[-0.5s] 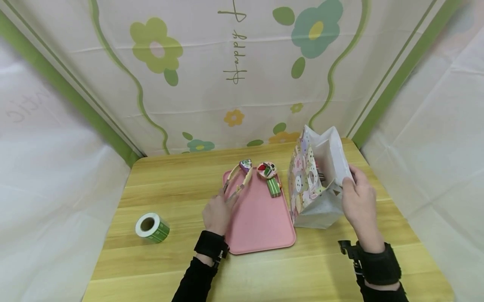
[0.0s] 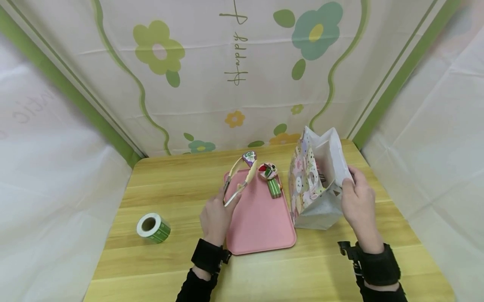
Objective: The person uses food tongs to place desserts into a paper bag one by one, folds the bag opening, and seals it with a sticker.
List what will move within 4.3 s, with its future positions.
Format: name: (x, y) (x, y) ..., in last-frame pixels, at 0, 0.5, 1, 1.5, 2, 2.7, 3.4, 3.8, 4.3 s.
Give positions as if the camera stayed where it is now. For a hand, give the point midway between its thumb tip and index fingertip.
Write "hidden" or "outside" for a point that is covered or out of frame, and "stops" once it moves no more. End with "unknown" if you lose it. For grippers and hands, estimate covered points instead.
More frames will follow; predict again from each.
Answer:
yellow-tipped food tongs: (237, 183) (242, 180) (255, 179) (276, 179) (298, 171) (301, 171) (303, 171) (288, 172) (252, 192)
purple cake slice: (250, 158) (258, 150) (276, 147) (303, 146) (332, 137) (330, 144) hidden hidden hidden
left hand: (232, 192) (238, 191) (250, 193) (269, 189) (292, 181) (294, 181) (295, 180) (282, 181) (249, 203)

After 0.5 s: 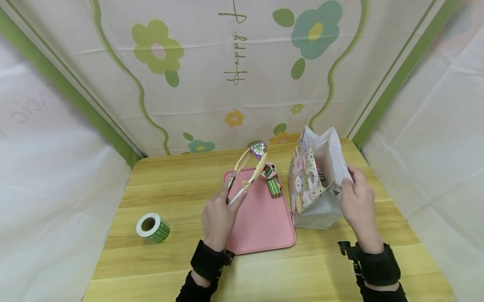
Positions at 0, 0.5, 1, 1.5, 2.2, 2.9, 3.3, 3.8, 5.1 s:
yellow-tipped food tongs: (242, 180) (255, 179) (276, 179) (297, 170) (301, 171) (302, 170) (287, 171) (251, 192) (256, 208)
purple cake slice: (258, 149) (275, 147) (303, 146) (331, 137) (330, 144) hidden hidden hidden hidden
left hand: (237, 191) (249, 192) (268, 189) (292, 181) (293, 181) (295, 180) (282, 181) (249, 203) (251, 217)

